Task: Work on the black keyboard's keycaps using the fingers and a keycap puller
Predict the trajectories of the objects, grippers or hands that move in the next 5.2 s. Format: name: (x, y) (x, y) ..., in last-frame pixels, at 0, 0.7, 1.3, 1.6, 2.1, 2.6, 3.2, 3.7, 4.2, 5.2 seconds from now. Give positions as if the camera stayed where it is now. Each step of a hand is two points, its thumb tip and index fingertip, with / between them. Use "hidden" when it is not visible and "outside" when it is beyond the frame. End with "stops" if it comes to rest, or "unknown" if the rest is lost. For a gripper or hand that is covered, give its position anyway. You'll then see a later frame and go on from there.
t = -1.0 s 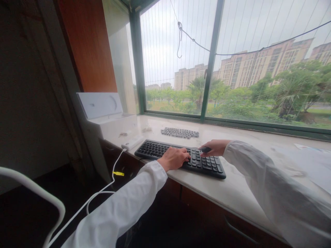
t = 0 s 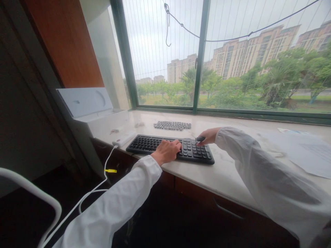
black wire keycap puller: (200, 139) (190, 128) (182, 136) (181, 138) (177, 142) (175, 143) (180, 131) (174, 136) (171, 136) (169, 137)
left hand: (180, 150)/(180, 149) (168, 143)/(169, 143) (166, 149)/(169, 148) stops
right hand: (195, 144)/(202, 142) (184, 133)/(188, 137) (173, 141)/(178, 144) (174, 145)/(178, 143) (171, 149)/(178, 147) (171, 150)/(177, 148) (174, 135)/(181, 138) (167, 141)/(177, 146) (167, 140)/(173, 142) (166, 141)/(171, 142)

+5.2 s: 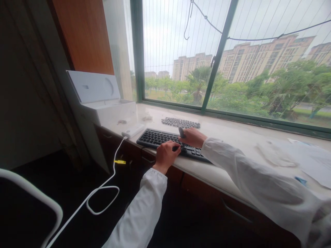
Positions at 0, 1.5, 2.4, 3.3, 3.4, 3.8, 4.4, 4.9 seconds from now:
black wire keycap puller: (182, 134) (188, 146) (185, 148) (185, 146) (185, 146) (188, 148) (186, 147) (191, 141)
right hand: (180, 138)/(183, 140) (188, 148)/(192, 149) (192, 148)/(190, 148) (189, 148)/(186, 149) (190, 149)/(185, 149) (192, 149)/(184, 147) (190, 150)/(183, 147) (189, 147)/(188, 144)

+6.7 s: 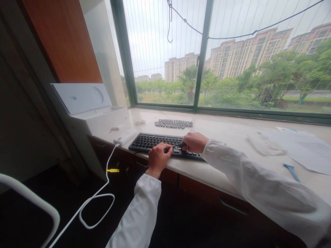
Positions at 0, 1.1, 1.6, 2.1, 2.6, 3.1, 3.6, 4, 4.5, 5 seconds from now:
black wire keycap puller: (181, 145) (200, 161) (199, 168) stops
left hand: (171, 148)/(173, 148) (180, 150)/(179, 147) (182, 149)/(178, 147) (182, 149)/(178, 146) (182, 148)/(180, 146) (176, 147)/(178, 147) (177, 148)/(175, 147) (178, 145)/(177, 146) stops
right hand: (184, 149)/(186, 146) (194, 158)/(188, 156) (193, 163)/(187, 162) (194, 162)/(189, 162) (194, 162)/(189, 162) (193, 162)/(188, 161) (193, 162)/(189, 162) (193, 162)/(189, 162) (193, 162)/(189, 162) (193, 162)/(187, 159)

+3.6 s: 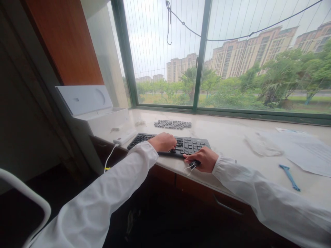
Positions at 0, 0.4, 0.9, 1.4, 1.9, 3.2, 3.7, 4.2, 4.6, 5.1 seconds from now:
left hand: (174, 148)/(172, 147) (175, 145)/(174, 146) (176, 145)/(174, 145) (174, 144)/(174, 145) (179, 149)/(178, 149) stops

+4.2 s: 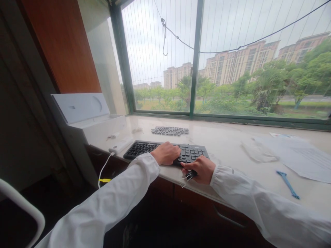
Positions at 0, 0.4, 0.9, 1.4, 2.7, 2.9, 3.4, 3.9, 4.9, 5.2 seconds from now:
black wire keycap puller: (190, 175) (190, 175) (190, 175) (190, 175) (190, 176) (190, 176) (190, 175) (190, 173) (185, 167) (186, 164)
left hand: (175, 156)/(176, 154) (178, 157)/(179, 156) (177, 157)/(178, 155) (177, 157)/(178, 156) (171, 155)/(171, 155) (171, 155)/(169, 154) (169, 155)/(170, 153) (169, 153)/(170, 153) stops
right hand: (186, 170)/(182, 168) (186, 170)/(182, 168) (186, 170)/(182, 167) (186, 170)/(181, 167) (186, 170)/(182, 167) (186, 170)/(182, 167) (186, 170)/(183, 168) (185, 168)/(181, 166) (184, 166)/(181, 162) (187, 163)/(184, 160)

